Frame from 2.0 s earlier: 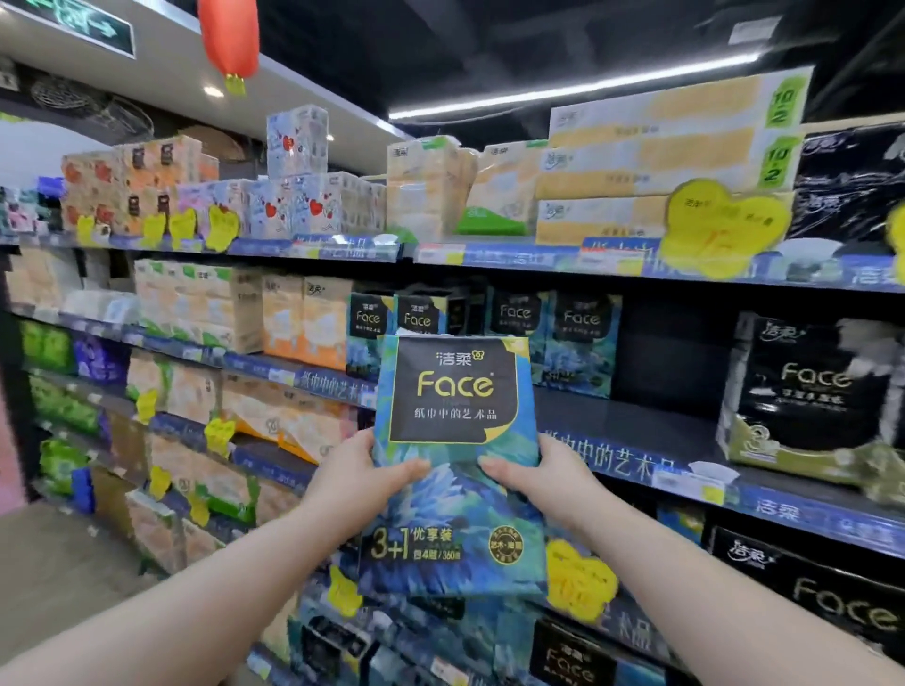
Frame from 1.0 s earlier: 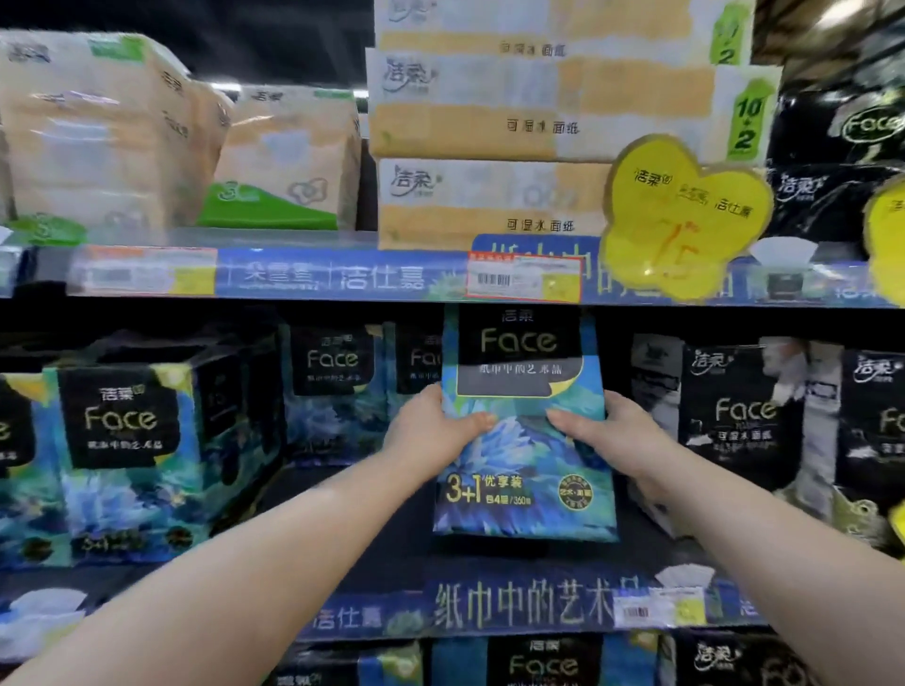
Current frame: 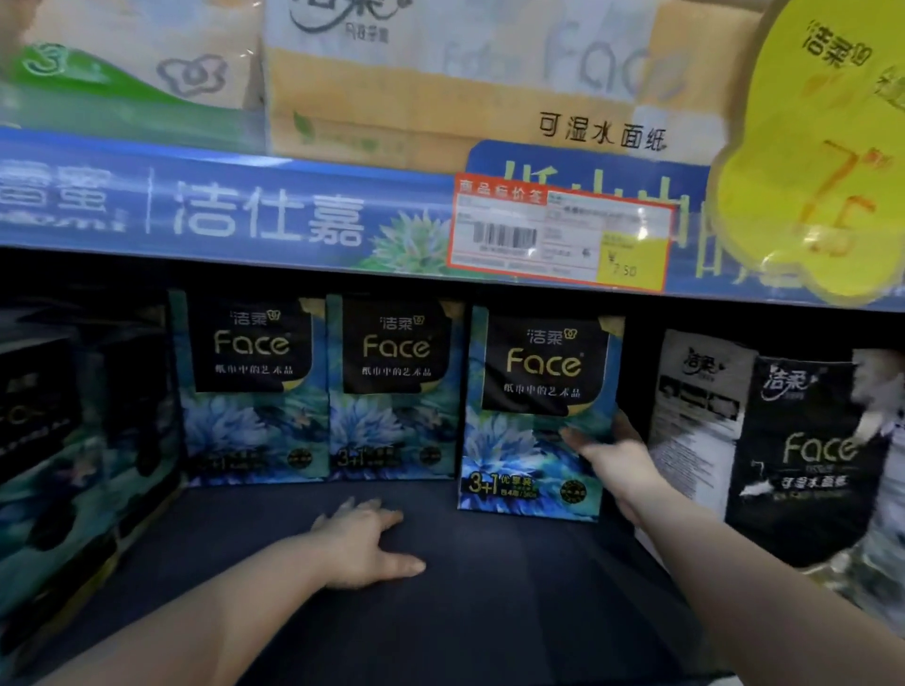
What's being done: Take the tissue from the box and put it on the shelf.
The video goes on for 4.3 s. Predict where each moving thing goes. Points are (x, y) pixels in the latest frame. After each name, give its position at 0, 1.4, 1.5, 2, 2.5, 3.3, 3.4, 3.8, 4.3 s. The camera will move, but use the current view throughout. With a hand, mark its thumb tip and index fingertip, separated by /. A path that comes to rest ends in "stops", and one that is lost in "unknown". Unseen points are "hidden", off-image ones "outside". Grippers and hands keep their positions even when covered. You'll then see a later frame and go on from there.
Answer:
blue Face tissue pack: (537, 413) (526, 390) (528, 389) (520, 398) (520, 398) hidden hidden hidden hidden
left hand: (426, 563)/(402, 510) (433, 563)/(407, 508) (434, 564)/(406, 508) (439, 556)/(422, 498) outside/(584, 582) unknown
right hand: (558, 431)/(577, 404) (522, 426)/(589, 386) (523, 426)/(596, 380) (480, 512)/(491, 462) (612, 685)/(624, 617) unknown

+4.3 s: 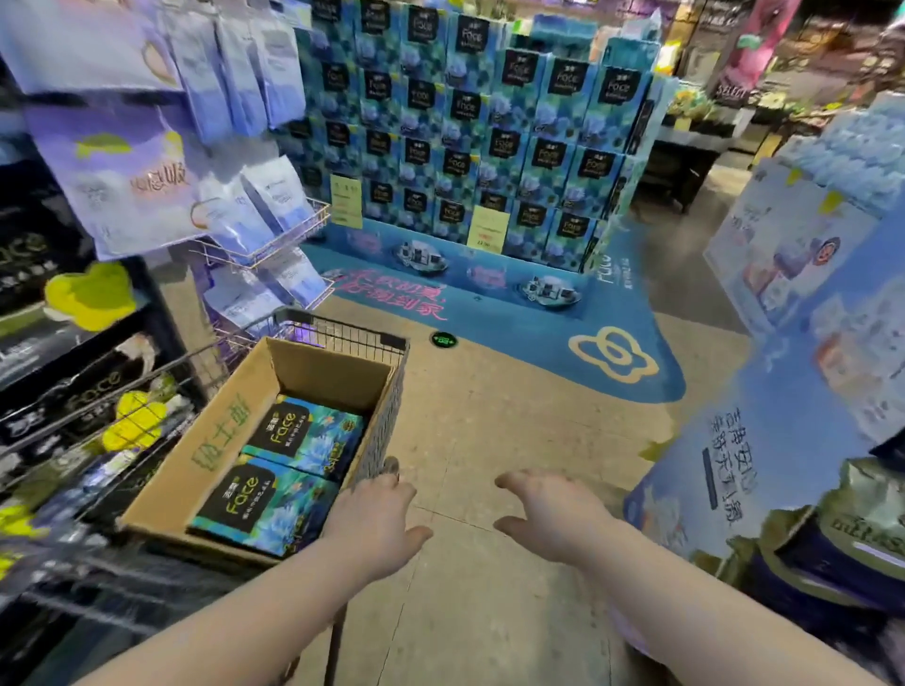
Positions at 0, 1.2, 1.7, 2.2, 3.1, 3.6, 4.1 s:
blue Face tissue pack: (304, 436) (304, 436) (304, 436) (311, 436) (302, 407) (236, 366) (52, 405)
left hand: (437, 526)/(414, 495) (301, 436)/(278, 447) (315, 442)/(293, 455) (306, 449)/(274, 467) (297, 416)/(277, 450) (224, 384)/(208, 398) (61, 429)/outside
right hand: (493, 516)/(494, 475) (352, 381)/(339, 374) (327, 411)/(319, 402) (313, 431)/(319, 416) (303, 390)/(299, 390) (242, 354)/(230, 355) (68, 382)/(6, 381)

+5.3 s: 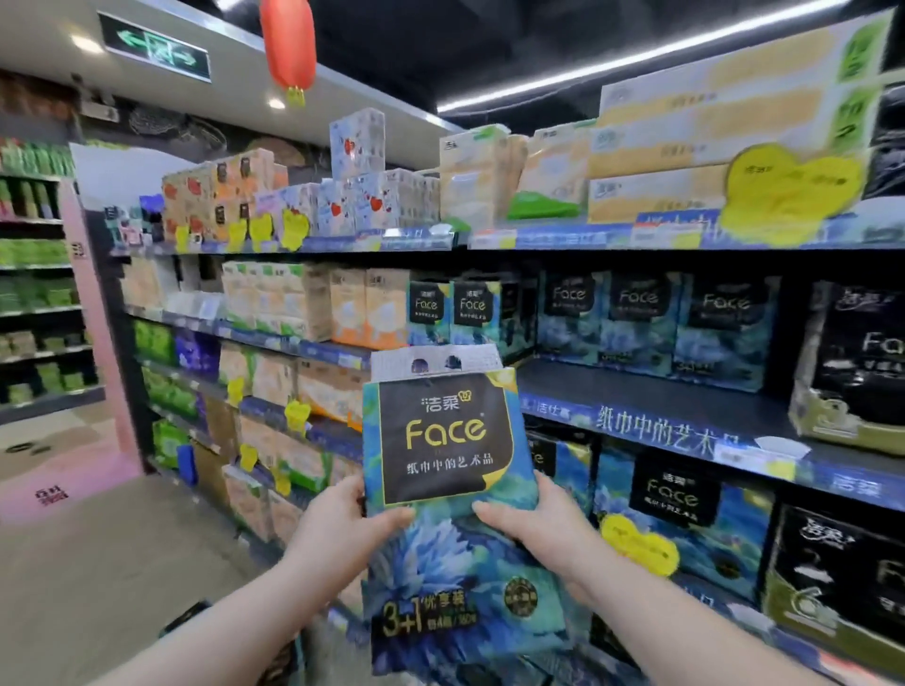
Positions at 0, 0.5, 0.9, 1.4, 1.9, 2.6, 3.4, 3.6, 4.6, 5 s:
blue Face tissue pack: (460, 512) (517, 390) (527, 348) (558, 320) (578, 323) (560, 324) (546, 316) (543, 316) hidden hidden
left hand: (416, 513)/(403, 494) (491, 380)/(485, 376) (511, 337)/(508, 322) (540, 313)/(537, 298) (551, 355)/(537, 331) (545, 384)/(541, 376) (546, 375)/(541, 371) (547, 373)/(546, 365) outside unknown
right hand: (472, 503)/(489, 475) (528, 389)/(542, 384) (543, 348)/(557, 353) (571, 320)/(587, 322) (588, 332)/(602, 335) (567, 351)/(587, 338) (566, 352)/(585, 333) (568, 370)/(584, 352) outside unknown

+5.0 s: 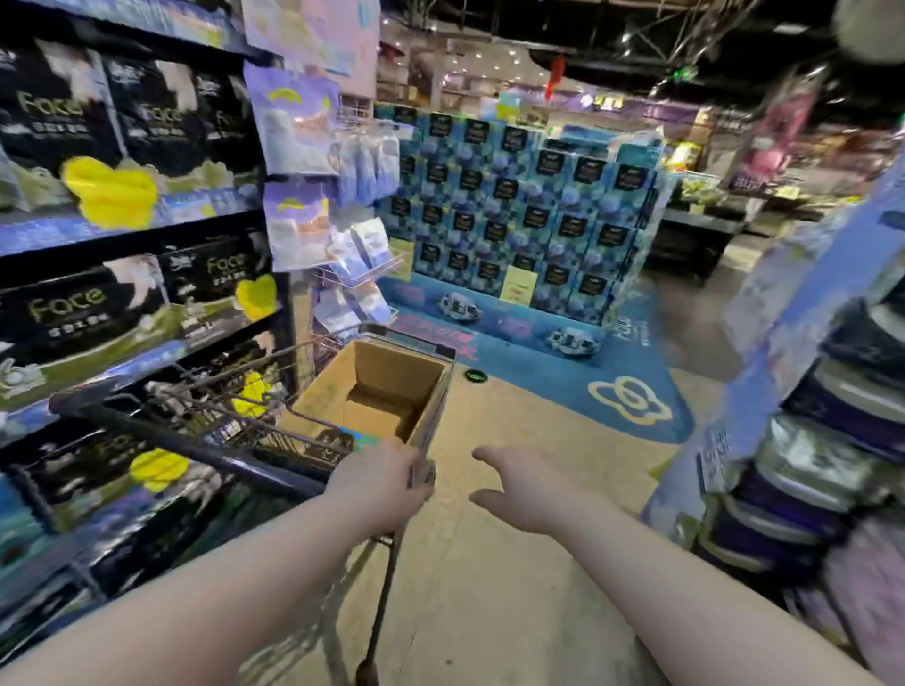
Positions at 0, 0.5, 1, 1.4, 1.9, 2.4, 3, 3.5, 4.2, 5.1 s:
blue Face tissue pack: (353, 440) (353, 440) (353, 440) (353, 440) (353, 440) (352, 455) (363, 444) (359, 398) (281, 302) outside
left hand: (438, 481)/(423, 459) (463, 414)/(451, 405) (375, 401)/(359, 405) (355, 406)/(338, 415) (356, 442)/(335, 454) (345, 461)/(313, 471) (363, 452)/(347, 470) (356, 403)/(341, 422) (276, 314)/(249, 329) outside
right hand: (467, 490)/(468, 450) (506, 409)/(503, 389) (441, 371)/(435, 364) (393, 387)/(382, 385) (377, 423)/(368, 425) (361, 452)/(357, 450) (369, 438)/(368, 437) (362, 390)/(360, 392) (289, 291)/(295, 284) outside

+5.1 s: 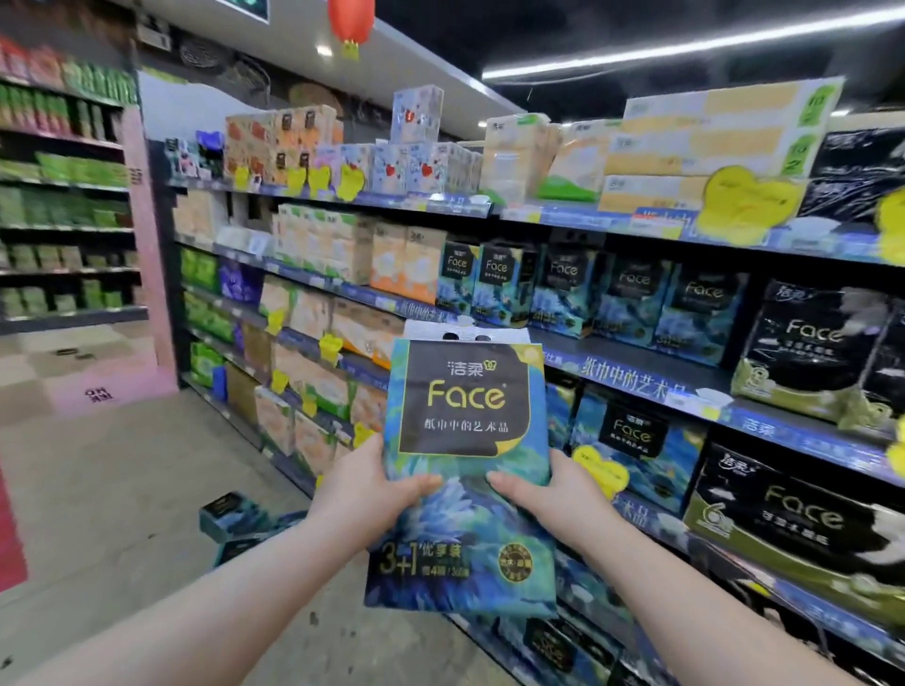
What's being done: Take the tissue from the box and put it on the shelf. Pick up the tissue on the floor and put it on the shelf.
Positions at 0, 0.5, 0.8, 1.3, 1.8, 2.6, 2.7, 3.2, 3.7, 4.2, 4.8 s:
blue Face tissue pack: (464, 474) (521, 350) (561, 329) (603, 299) (611, 297) (618, 300) (620, 302) (620, 301) (606, 292) (588, 288) hidden
left hand: (441, 472)/(408, 451) (507, 351)/(482, 337) (551, 327)/(524, 318) (597, 297)/(583, 292) (598, 308)/(592, 285) (573, 345)/(567, 340) (573, 346)/(567, 341) (574, 345)/(567, 341) (574, 341)/(570, 336) (527, 342)/(526, 334) (369, 435)/(358, 432)
right hand: (485, 474)/(506, 460) (534, 352)/(548, 357) (574, 329)/(592, 338) (619, 301)/(632, 308) (623, 309)/(651, 297) (626, 317)/(632, 321) (624, 318)/(636, 323) (620, 324)/(647, 320) (609, 325)/(634, 311) (537, 341)/(546, 330) (409, 412)/(411, 400)

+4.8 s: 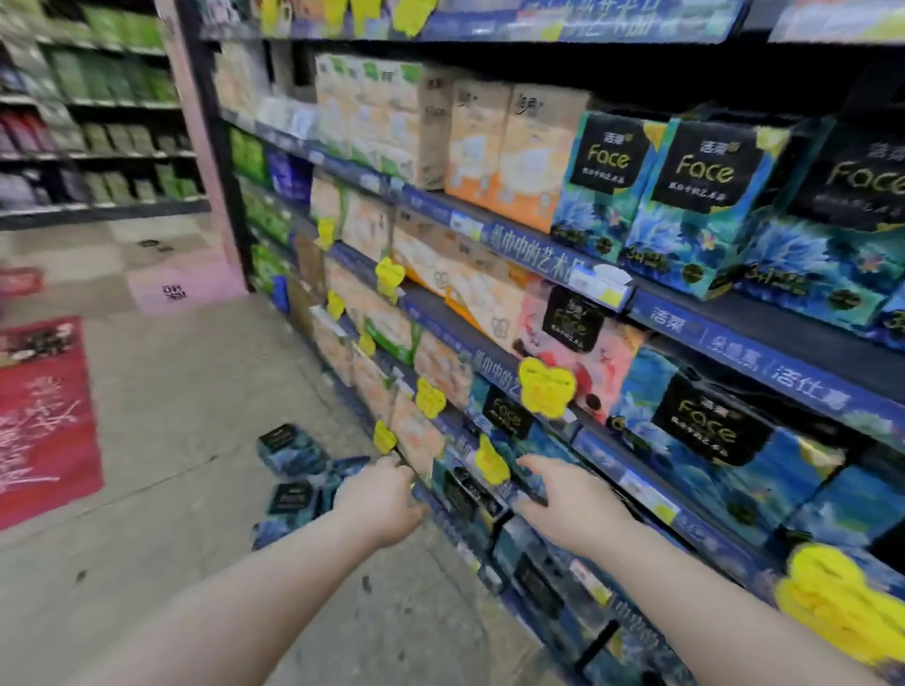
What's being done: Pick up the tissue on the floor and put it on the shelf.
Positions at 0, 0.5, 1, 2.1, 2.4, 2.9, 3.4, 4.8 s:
blue Face tissue pack: (287, 512) (287, 512) (287, 512) (287, 512) (287, 512) (292, 512) (284, 453) (370, 548)
left hand: (427, 505)/(409, 485) (211, 473)/(199, 469) (194, 436)/(189, 424) (258, 478)/(251, 477) (268, 507)/(258, 506) (280, 509)/(277, 512) (268, 451)/(269, 447) (367, 500)/(407, 475)
right hand: (507, 493)/(510, 450) (298, 451)/(304, 427) (271, 420)/(278, 412) (300, 475)/(310, 476) (300, 506)/(313, 508) (299, 518)/(308, 520) (291, 460)/(300, 459) (355, 584)/(390, 621)

